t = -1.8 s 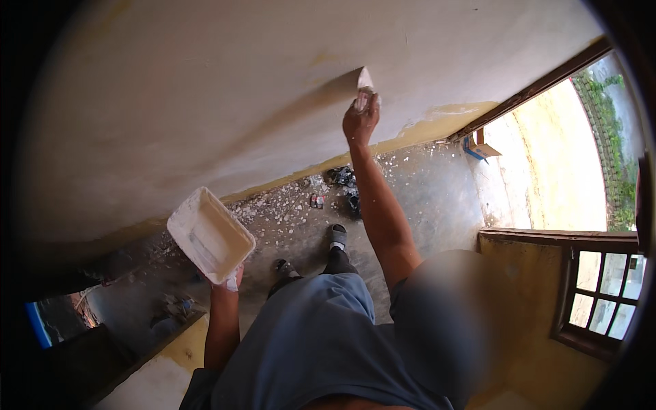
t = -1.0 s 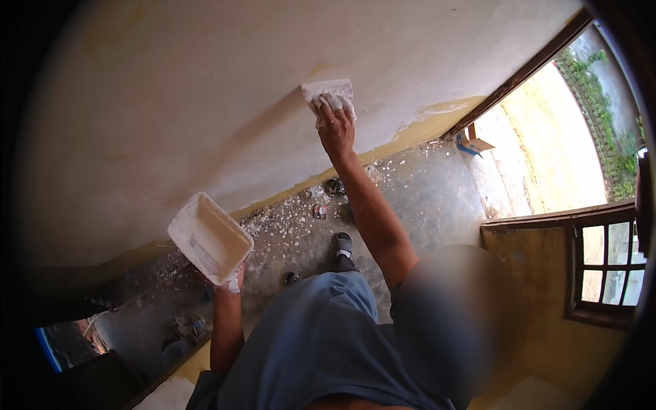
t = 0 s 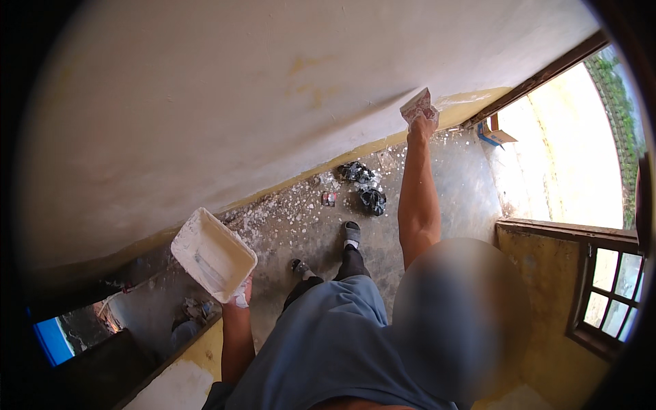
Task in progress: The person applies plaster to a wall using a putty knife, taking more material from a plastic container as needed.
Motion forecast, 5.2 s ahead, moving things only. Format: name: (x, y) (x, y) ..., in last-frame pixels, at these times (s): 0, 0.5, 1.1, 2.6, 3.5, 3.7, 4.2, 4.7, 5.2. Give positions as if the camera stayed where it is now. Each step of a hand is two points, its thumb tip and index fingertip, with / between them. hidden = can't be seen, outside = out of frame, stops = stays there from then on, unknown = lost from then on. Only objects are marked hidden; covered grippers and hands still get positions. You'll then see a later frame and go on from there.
white plastic plaster container: (213, 254) (205, 260) (203, 265) (226, 244) (220, 256) (211, 262) (217, 256) (233, 247) (221, 260)
red putty knife: (417, 107) (304, 127) (324, 102) (294, 124) (407, 95) (353, 122) (414, 121) (441, 94) (365, 100)
left hand: (202, 269)/(213, 240) (192, 268)/(203, 241) (193, 276)/(202, 250) (216, 259)/(229, 233) (208, 266)/(221, 244) (200, 272)/(212, 251) (204, 266)/(217, 240) (220, 253)/(232, 232) unknown
right hand: (416, 110)/(423, 105) (312, 138)/(314, 129) (313, 124)/(330, 111) (300, 137)/(311, 121) (403, 108)/(407, 101) (348, 136)/(353, 128) (423, 125)/(427, 124) (448, 97)/(453, 97) (362, 112)/(367, 108)

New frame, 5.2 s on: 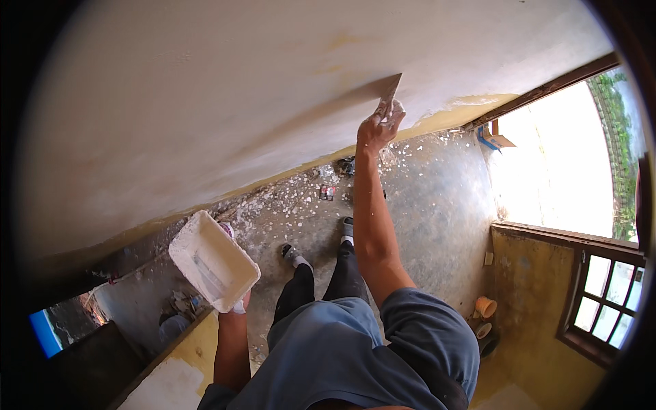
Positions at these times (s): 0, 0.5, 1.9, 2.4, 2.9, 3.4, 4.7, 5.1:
white plastic plaster container: (222, 257) (210, 269) (212, 268) (209, 269) (205, 274) (201, 273) (198, 287) (197, 297)
red putty knife: (391, 92) (372, 135) (331, 141) (309, 114) (362, 117) (304, 141) (287, 155) (324, 143)
right hand: (387, 105)/(392, 101) (376, 144)/(378, 139) (342, 155)/(343, 143) (299, 143)/(306, 123) (363, 118)/(373, 113) (303, 155)/(308, 143) (297, 163)/(300, 153) (323, 146)/(330, 141)

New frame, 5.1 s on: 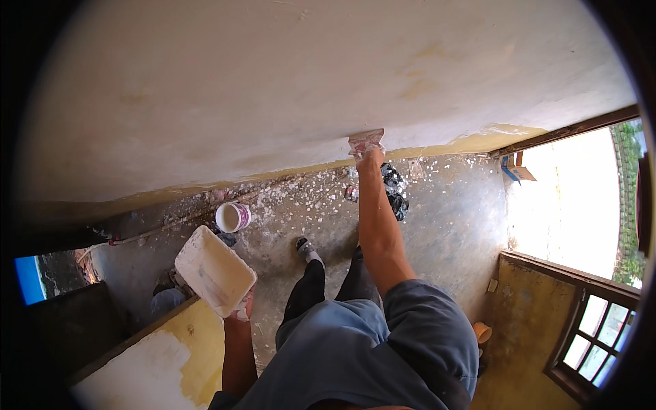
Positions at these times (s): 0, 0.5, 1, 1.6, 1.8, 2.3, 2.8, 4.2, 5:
white plastic plaster container: (215, 271) (218, 265) (219, 265) (224, 258) (230, 258) (232, 250) (281, 206) (358, 168) (351, 174)
red putty knife: (367, 141) (320, 134) (422, 149) (420, 152) (441, 130) (419, 127) (385, 178) (359, 167) (394, 169)
left hand: (204, 283)/(217, 257) (205, 277)/(220, 250) (204, 275)/(220, 248) (210, 270)/(227, 242) (216, 265)/(233, 239) (222, 263)/(235, 234) (255, 216)/(271, 187) (323, 152)/(358, 139) (320, 159)/(355, 151)
right hand: (366, 144)/(373, 141) (327, 149)/(336, 139) (413, 160)/(422, 157) (420, 159)/(426, 155) (444, 134)/(448, 132) (422, 144)/(428, 138) (405, 185)/(415, 162) (376, 169)/(385, 135) (415, 157)/(421, 137)

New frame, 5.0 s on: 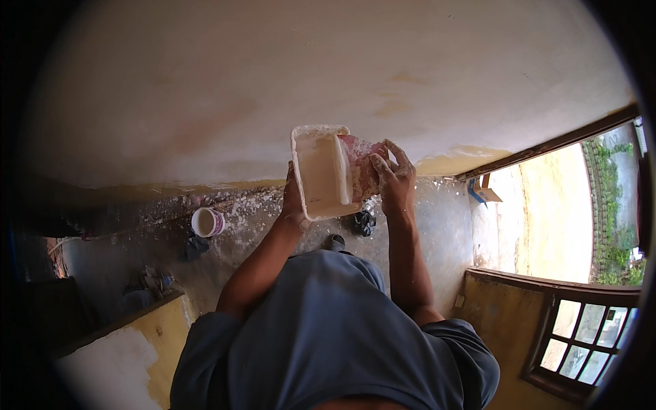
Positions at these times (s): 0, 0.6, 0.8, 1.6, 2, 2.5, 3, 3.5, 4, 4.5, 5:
white plastic plaster container: (323, 172) hidden hidden hidden hidden hidden hidden hidden hidden (204, 224) (203, 235)
red putty knife: (359, 167) (382, 141) (380, 128) (380, 128) (394, 100) (409, 128) (349, 125) (403, 104) (397, 108) (398, 57) (372, 119)
right hand: (376, 157)/(382, 143) (393, 149)/(394, 148) (393, 130)/(392, 128) (385, 131)/(394, 131) (411, 100)/(411, 99) (418, 140)/(422, 135) (345, 140)/(362, 124) (403, 99)/(413, 105) (390, 131)/(397, 119) (391, 84)/(387, 59) (358, 130)/(366, 117)

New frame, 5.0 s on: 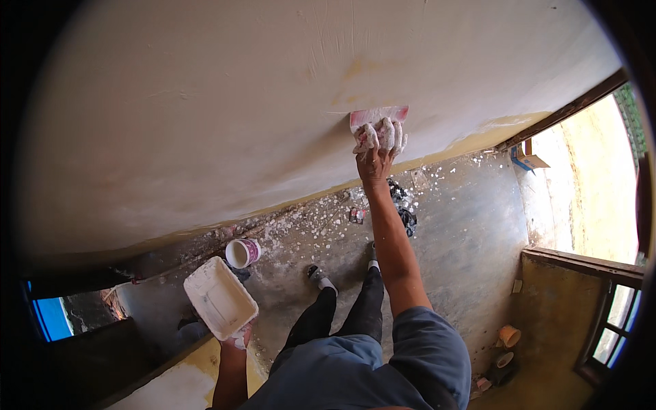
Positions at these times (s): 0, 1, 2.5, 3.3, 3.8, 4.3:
white plastic plaster container: (220, 298) (217, 303) (207, 311) hidden hidden (212, 299)
red putty knife: (378, 123) (464, 135) (434, 58) (380, 109) outside (363, 157)
left hand: (208, 310)/(221, 291) (208, 320)/(218, 294) (199, 328)/(207, 303) unknown
right hand: (366, 140)/(368, 125) (455, 137)/(470, 123) (465, 47)/(452, 44) (368, 143)/(392, 119) (375, 14)/outside (372, 148)/(367, 139)

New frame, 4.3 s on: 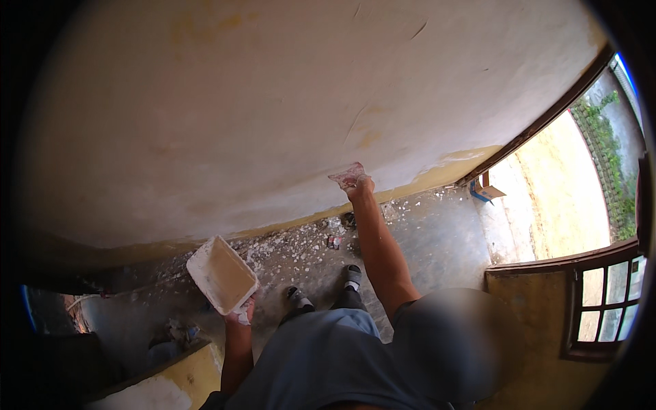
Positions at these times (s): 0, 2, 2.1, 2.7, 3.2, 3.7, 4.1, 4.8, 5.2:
white plastic plaster container: (222, 275) (227, 268) (228, 270) (228, 281) (221, 285) stops
red putty knife: (348, 175) hidden hidden (397, 143) (381, 148) (371, 165) (357, 193) (340, 154) (353, 170)
right hand: (356, 168)/(352, 163) outside (435, 35)/(431, 6) (390, 154)/(403, 144) (387, 150)/(396, 142) (355, 174)/(366, 161) (361, 196)/(370, 192) (341, 174)/(350, 163) (343, 184)/(354, 174)

